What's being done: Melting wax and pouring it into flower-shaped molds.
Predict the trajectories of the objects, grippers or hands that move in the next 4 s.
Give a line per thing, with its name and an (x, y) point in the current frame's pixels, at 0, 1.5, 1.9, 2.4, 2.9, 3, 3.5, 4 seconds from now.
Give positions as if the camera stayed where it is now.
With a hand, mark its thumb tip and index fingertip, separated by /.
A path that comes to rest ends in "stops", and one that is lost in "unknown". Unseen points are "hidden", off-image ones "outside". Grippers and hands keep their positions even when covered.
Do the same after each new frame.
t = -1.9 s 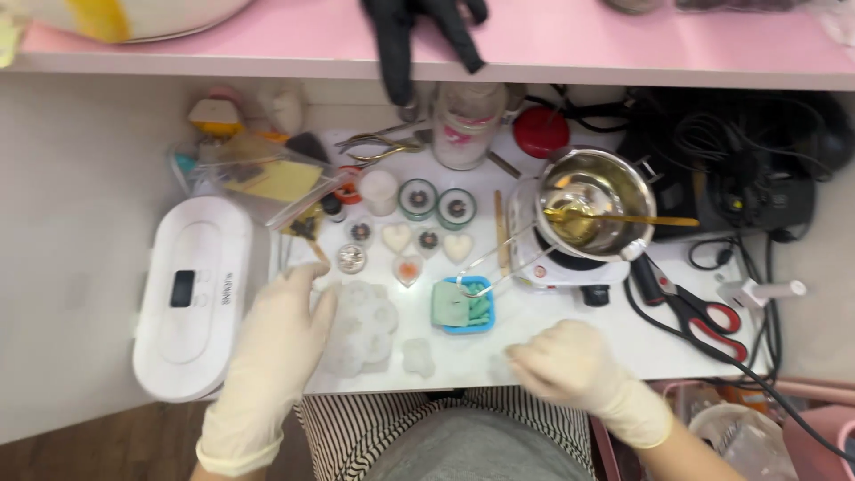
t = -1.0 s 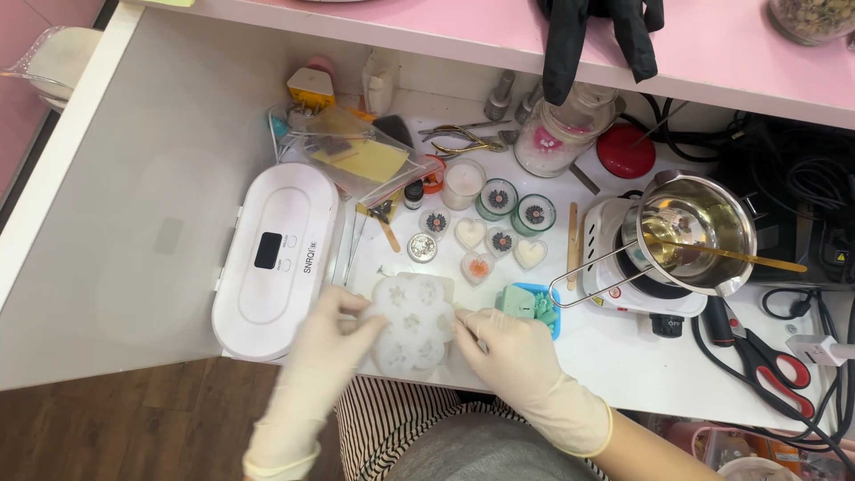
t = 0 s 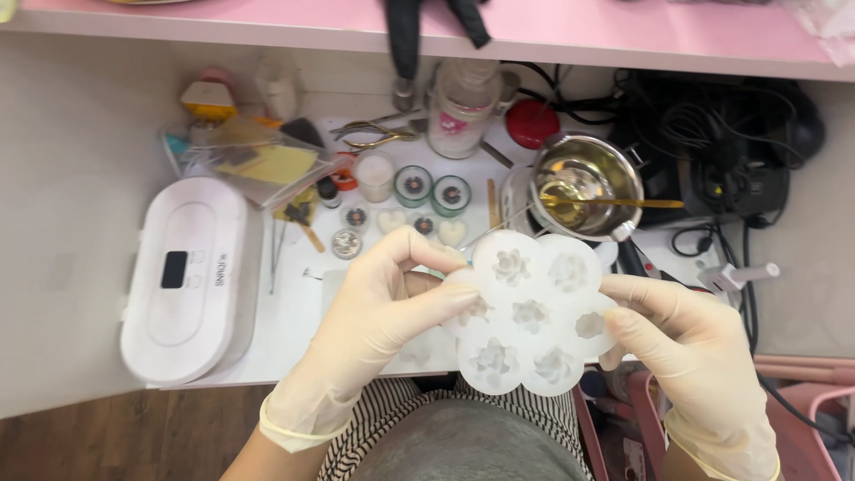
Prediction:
white flower-shaped silicone mold: (529, 314) (625, 328) (619, 331) (644, 326) (594, 326) (574, 323) (551, 316) (548, 319)
steel melting pot with wire handle: (588, 190) (588, 190) (588, 190) (588, 190) (588, 190) (588, 190) (588, 190) (573, 177)
long gold spoon: (615, 203) (615, 203) (615, 203) (615, 203) (615, 203) (615, 203) (615, 203) (610, 181)
left hand: (466, 289)/(452, 269) (550, 296)/(571, 272) (558, 323)/(568, 291) (581, 305)/(561, 284) (554, 312)/(550, 287) (544, 309)/(543, 286) (526, 308)/(525, 299) (514, 247)/(488, 195)
right hand: (611, 314)/(597, 289) (685, 331)/(668, 312) (679, 340)/(665, 316) (693, 329)/(671, 305) (643, 330)/(630, 318) (618, 331)/(608, 323) (583, 324)/(579, 305) (642, 181)/(635, 169)

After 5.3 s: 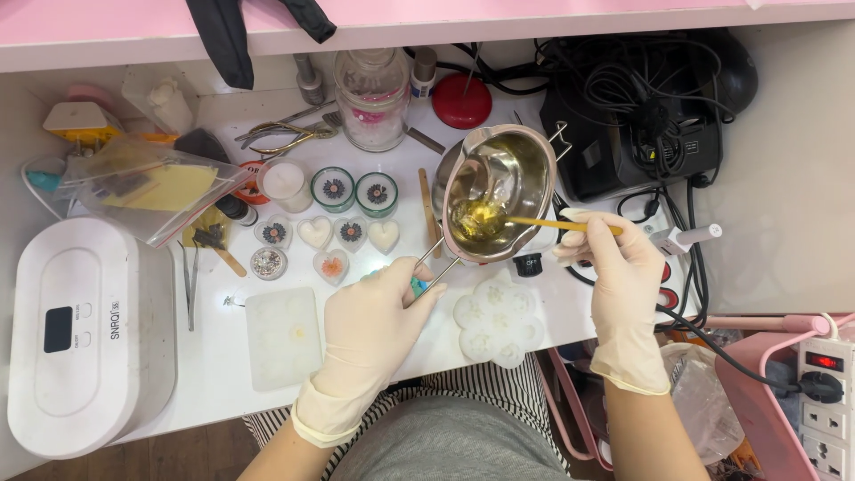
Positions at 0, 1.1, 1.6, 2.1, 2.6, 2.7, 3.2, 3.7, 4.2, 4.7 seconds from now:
steel melting pot with wire handle: (497, 194) (425, 205) (277, 252) (250, 300) (253, 306) (254, 306) (250, 319) (243, 317) (251, 315) (253, 315)
long gold spoon: (545, 223) (479, 234) (344, 250) (313, 287) (324, 293) (327, 289) (322, 309) (314, 305) (321, 299) (335, 312)
left hand: (440, 294)/(421, 284) (368, 315)/(352, 306) (245, 378)/(231, 366) (228, 417)/(214, 417) (229, 413)/(216, 415) (228, 414)/(214, 415) (216, 426)/(198, 419) (212, 431)/(196, 418) stops
right hand: (595, 221)/(577, 219) (530, 229)/(512, 221) (401, 239)/(386, 230) (367, 274)/(353, 268) (379, 277)/(367, 272) (383, 276)/(371, 270) (372, 290)/(361, 286) (362, 289)/(349, 284) (374, 280)/(364, 280) (400, 274)/(388, 280)

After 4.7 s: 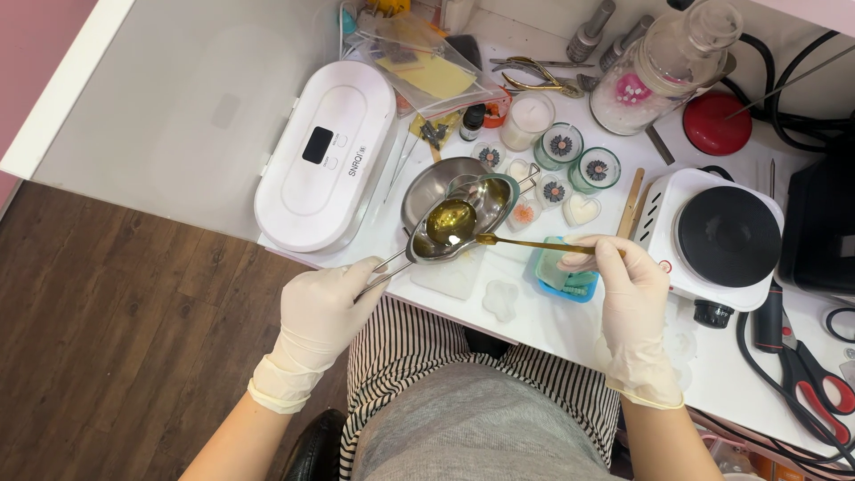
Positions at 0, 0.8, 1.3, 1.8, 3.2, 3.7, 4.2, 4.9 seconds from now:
steel melting pot with wire handle: (458, 210) (461, 211) (460, 212) (461, 212) (461, 211) (460, 208) (446, 181) (445, 177)
long gold spoon: (537, 244) (546, 230) (545, 230) (545, 228) (541, 228) (541, 226) (537, 197) (514, 193)
left hand: (381, 281)/(375, 263) (382, 282)/(376, 265) (382, 282)/(376, 266) (382, 281)/(376, 267) (380, 278)/(375, 264) (380, 277)/(373, 263) (382, 264)/(374, 243) (380, 266)/(373, 239)
right hand: (602, 244)/(580, 244) (609, 239)/(586, 235) (606, 238)/(584, 234) (605, 237)/(583, 232) (604, 235)/(583, 232) (604, 234)/(583, 231) (589, 206)/(570, 197) (577, 192)/(556, 191)

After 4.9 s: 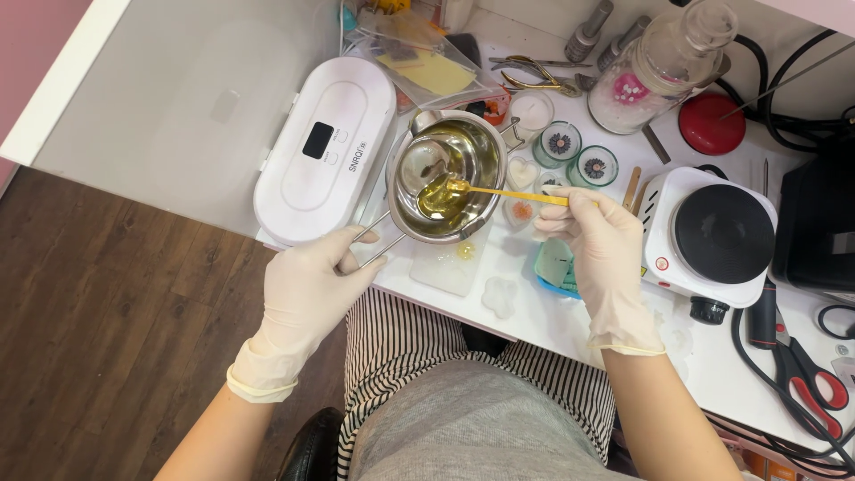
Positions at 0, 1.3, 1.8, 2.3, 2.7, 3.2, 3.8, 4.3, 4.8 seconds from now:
steel melting pot with wire handle: (446, 176) (439, 164) (433, 154) (435, 153) (440, 163) (455, 180) (463, 182) (465, 181) (471, 179)
long gold spoon: (514, 194) (528, 236) (530, 251) (528, 252) (530, 205) (514, 201) (516, 201) (522, 202) (527, 201)
left hand: (380, 265)/(374, 238) (376, 255)/(365, 226) (371, 252)/(358, 223) (372, 252)/(360, 220) (375, 257)/(363, 227) (387, 262)/(379, 234) (391, 258)/(387, 235) (392, 256)/(390, 232) (395, 256)/(393, 230)
right hand: (576, 194)/(556, 193) (593, 236)/(572, 234) (585, 251)/(566, 250) (583, 251)/(565, 251) (604, 217)/(582, 213) (561, 217)/(547, 204) (565, 217)/(550, 206) (569, 218)/(553, 206) (574, 216)/(557, 206)

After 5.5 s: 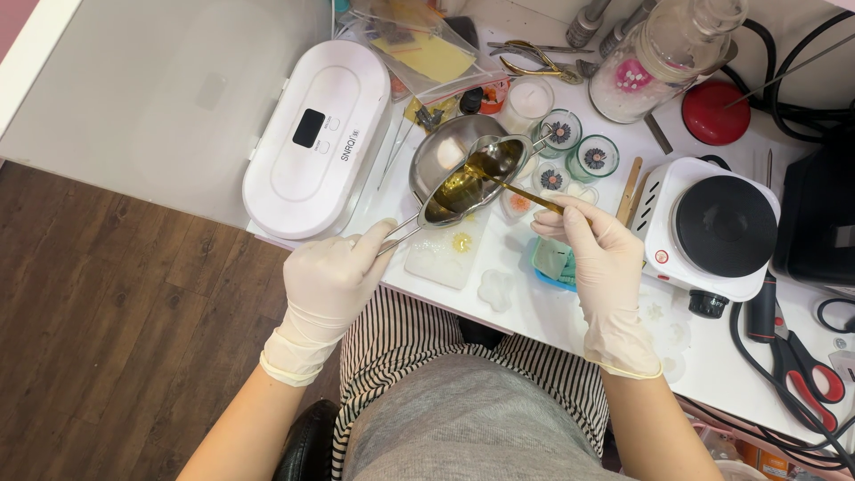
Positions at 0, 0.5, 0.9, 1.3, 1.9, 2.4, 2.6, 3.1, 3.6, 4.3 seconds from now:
steel melting pot with wire handle: (469, 171) (468, 167) (461, 156) (455, 150) (450, 138) stops
long gold spoon: (525, 194) (519, 188) (512, 199) (526, 217) (534, 233) (530, 233) (530, 233) (541, 223) (534, 233) (538, 234)
left hand: (390, 248)/(388, 222) (389, 247)/(386, 219) (389, 245)/(380, 212) (387, 243)/(374, 212) (384, 238)/(372, 206) stops
right hand: (570, 210)/(554, 199) (568, 205)/(552, 194) (572, 204)/(554, 200) (593, 226)/(574, 222) (594, 240)/(574, 238) (590, 241)/(570, 239) (587, 240)/(568, 238) (615, 235)/(596, 232) (595, 241)/(575, 238) (597, 247)/(579, 241)

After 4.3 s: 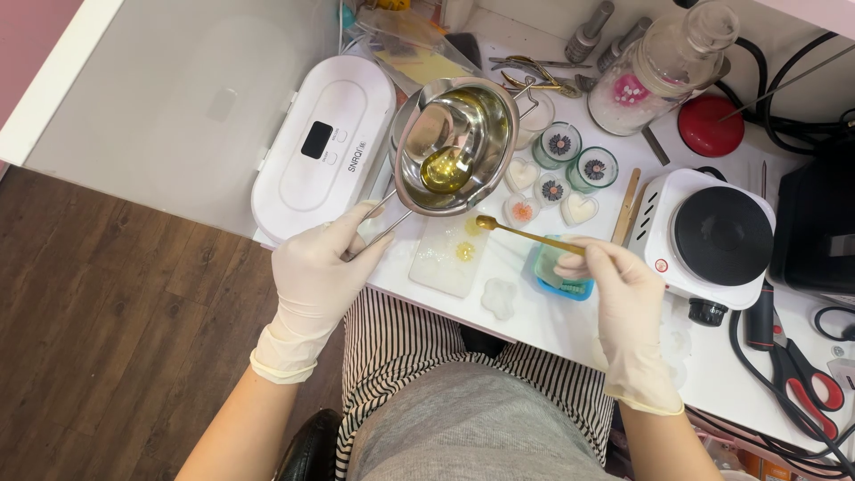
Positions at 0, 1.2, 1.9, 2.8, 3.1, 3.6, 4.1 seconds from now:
steel melting pot with wire handle: (454, 147) (457, 157) (449, 166) stops
long gold spoon: (534, 237) (508, 185) stops
left hand: (387, 239)/(375, 204) (390, 245)/(378, 209) (382, 244)/(377, 216) (378, 244)/(374, 219) (377, 244)/(372, 221) stops
right hand: (591, 249)/(575, 243) (555, 212)/(545, 197) (559, 213)/(545, 201) (564, 212)/(550, 199) (564, 212)/(550, 199) (562, 207)/(548, 195) (559, 206)/(545, 195)

